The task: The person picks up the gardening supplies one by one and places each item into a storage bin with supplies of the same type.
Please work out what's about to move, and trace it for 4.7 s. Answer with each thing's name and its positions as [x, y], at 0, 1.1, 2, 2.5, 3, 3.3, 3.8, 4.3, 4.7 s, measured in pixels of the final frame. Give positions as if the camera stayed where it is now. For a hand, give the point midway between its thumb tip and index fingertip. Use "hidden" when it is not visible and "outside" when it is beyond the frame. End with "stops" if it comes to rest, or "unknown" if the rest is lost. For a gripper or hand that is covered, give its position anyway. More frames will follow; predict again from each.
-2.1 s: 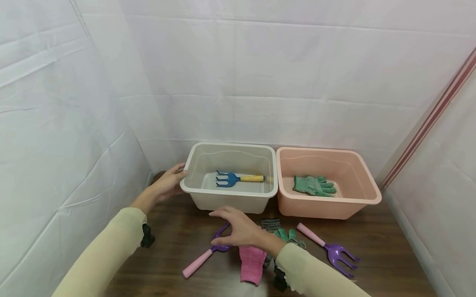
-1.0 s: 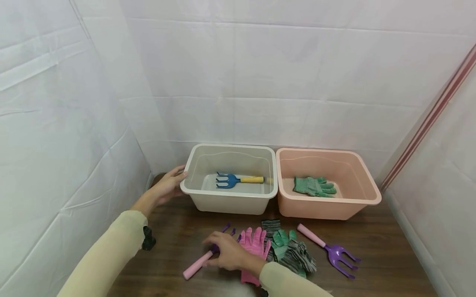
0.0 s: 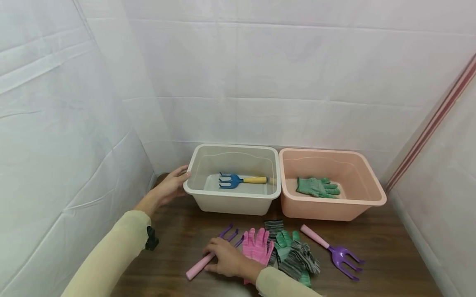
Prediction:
purple hand rake with pink handle: [215, 252] [215, 252] [214, 252] [217, 245] [232, 230] [241, 222] [246, 217] [249, 216] [249, 211]
right hand: [201, 256] [203, 256] [200, 254] [203, 248] [214, 231] [222, 222] [228, 217] [231, 216] [230, 211]

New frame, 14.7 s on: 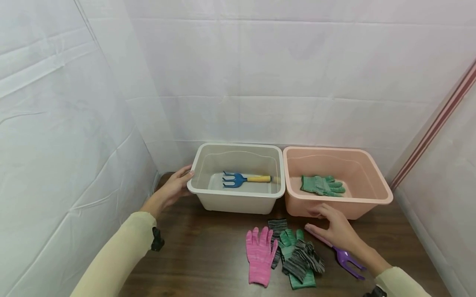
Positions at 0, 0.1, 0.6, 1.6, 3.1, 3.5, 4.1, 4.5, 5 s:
purple hand rake with pink handle: [335, 249] [335, 249] [335, 249] [336, 248] [336, 247] [336, 246] [327, 237] [320, 232] [316, 227]
right hand: [298, 215] [299, 216] [302, 219] [311, 230] [313, 232] [312, 231] [302, 226] [295, 224] [291, 220]

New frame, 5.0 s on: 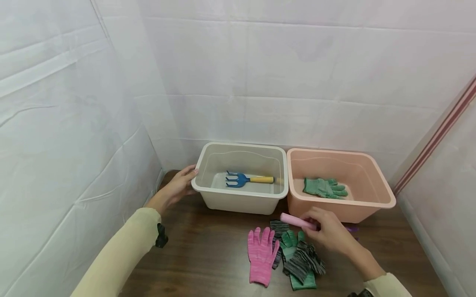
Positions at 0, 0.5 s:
purple hand rake with pink handle: [318, 229] [314, 220]

